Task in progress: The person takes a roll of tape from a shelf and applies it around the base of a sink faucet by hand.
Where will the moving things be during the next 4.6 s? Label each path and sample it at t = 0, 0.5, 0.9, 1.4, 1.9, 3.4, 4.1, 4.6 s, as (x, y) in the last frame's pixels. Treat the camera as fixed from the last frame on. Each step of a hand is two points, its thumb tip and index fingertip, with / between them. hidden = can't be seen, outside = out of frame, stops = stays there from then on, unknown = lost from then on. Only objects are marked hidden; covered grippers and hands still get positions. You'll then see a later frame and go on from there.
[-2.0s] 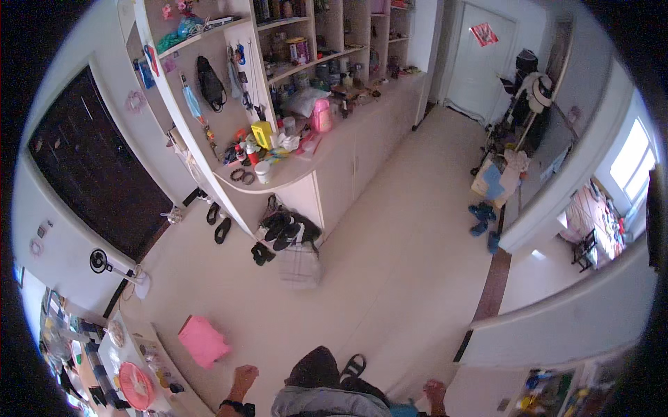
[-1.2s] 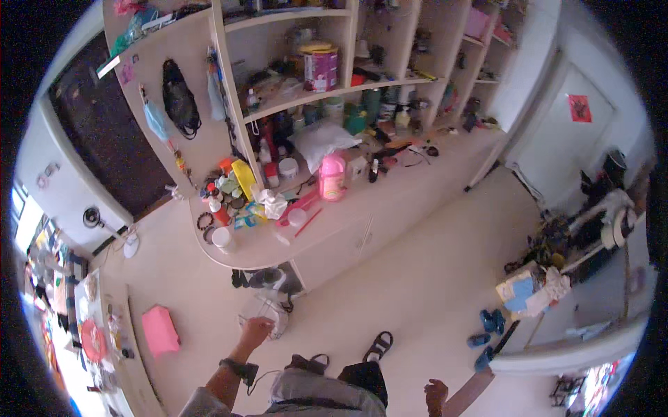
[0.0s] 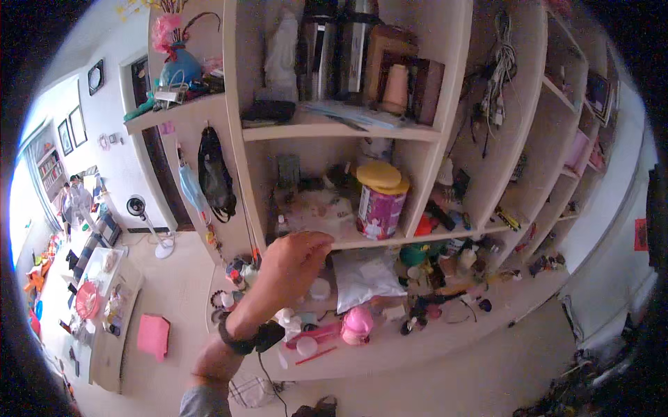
left hand: (324, 247)/(328, 238) (310, 211)/(313, 204) (318, 168)/(314, 166) (336, 160)/(330, 164) (350, 163)/(345, 156) unknown

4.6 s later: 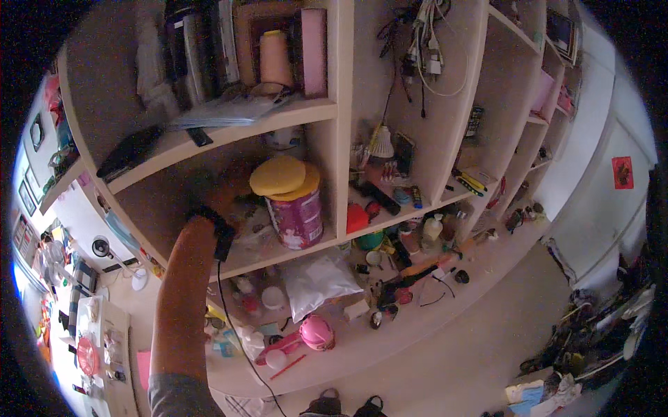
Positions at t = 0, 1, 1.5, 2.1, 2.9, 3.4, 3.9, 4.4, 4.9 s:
black tape roll: hidden hidden hidden (252, 184) (269, 230) (278, 219) hidden hidden hidden
right hand: outside outside (439, 408)/(440, 404) (443, 405)/(443, 402) (457, 406)/(448, 405) (449, 406)/(448, 401) (453, 412)/(447, 410) (444, 410)/(445, 406) (442, 411)/(443, 408)

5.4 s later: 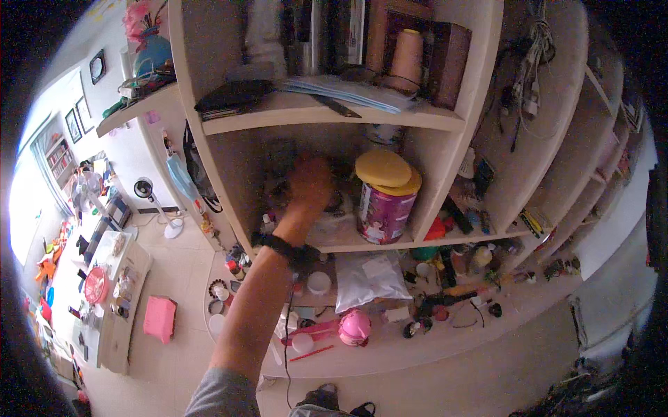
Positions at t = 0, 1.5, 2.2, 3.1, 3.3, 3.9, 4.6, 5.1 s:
left hand: (324, 168)/(321, 161) (313, 188)/(311, 177) (336, 208)/(337, 200) (341, 190)/(336, 184) (338, 181)/(331, 175) (343, 177)/(341, 157) (356, 178)/(345, 165) (351, 169)/(340, 159)

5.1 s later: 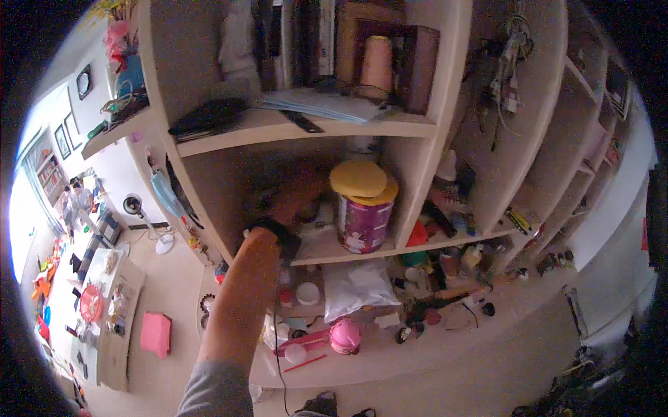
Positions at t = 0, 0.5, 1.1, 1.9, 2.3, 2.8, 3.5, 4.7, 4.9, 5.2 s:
white tape roll: hidden hidden (276, 251) (388, 379) (386, 389) (307, 413) outside hidden hidden hidden
left hand: (329, 179)/(317, 170) (311, 171)/(299, 164) (291, 247)/(281, 237) (377, 379)/(381, 371) (365, 401)/(371, 392) outside/(296, 416) outside unknown
right hand: outside outside (432, 406)/(433, 401) (393, 382)/(398, 366) (382, 386)/(380, 378) (311, 413)/outside outside unknown

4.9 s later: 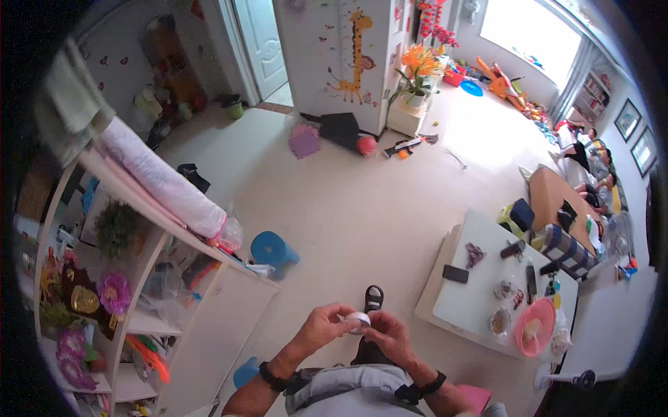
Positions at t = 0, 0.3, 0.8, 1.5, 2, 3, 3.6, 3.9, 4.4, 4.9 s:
white tape roll: (357, 321) (324, 208) (284, 111) (249, 79) (240, 63) (258, 41) (283, 31) (294, 29) (315, 27) (327, 24)
left hand: (355, 318)/(356, 314) (320, 213)/(318, 201) (279, 114)/(282, 103) (244, 81)/(248, 75) (237, 63)/(242, 60) (259, 42)/(262, 40) (282, 32)/(286, 30) (294, 29)/(298, 28) (316, 27)/(320, 27) (329, 24)/(331, 24)
right hand: (363, 328)/(362, 320) (333, 212)/(330, 205) (288, 111)/(287, 110) (251, 78)/(252, 80) (242, 62)/(243, 61) (260, 42)/(261, 41) (284, 31)/(285, 31) (296, 28)/(296, 29) (316, 27)/(317, 28) (327, 24)/(327, 25)

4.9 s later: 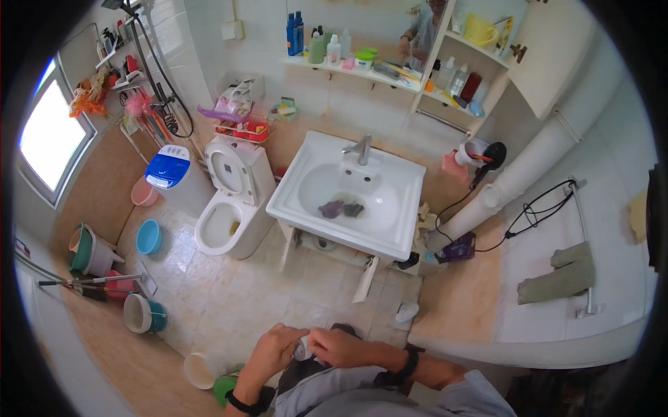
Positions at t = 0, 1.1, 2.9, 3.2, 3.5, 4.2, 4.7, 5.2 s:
white tape roll: (303, 347) (288, 235) (386, 250) (380, 246) (382, 246) (383, 244) (385, 220) (377, 226)
left hand: (295, 339)/(308, 330) (285, 235)/(294, 237) (364, 151)/(352, 145) (364, 152)/(358, 153) (364, 151)/(359, 154) (365, 145)/(361, 147) (363, 143)/(360, 145) (365, 139)/(363, 141)
right hand: (311, 346)/(314, 343) (302, 227)/(305, 233) (375, 252)/(381, 248) (371, 249)/(376, 246) (371, 249)/(377, 245) (375, 246)/(381, 243) (379, 224)/(386, 220) (369, 229)/(378, 224)

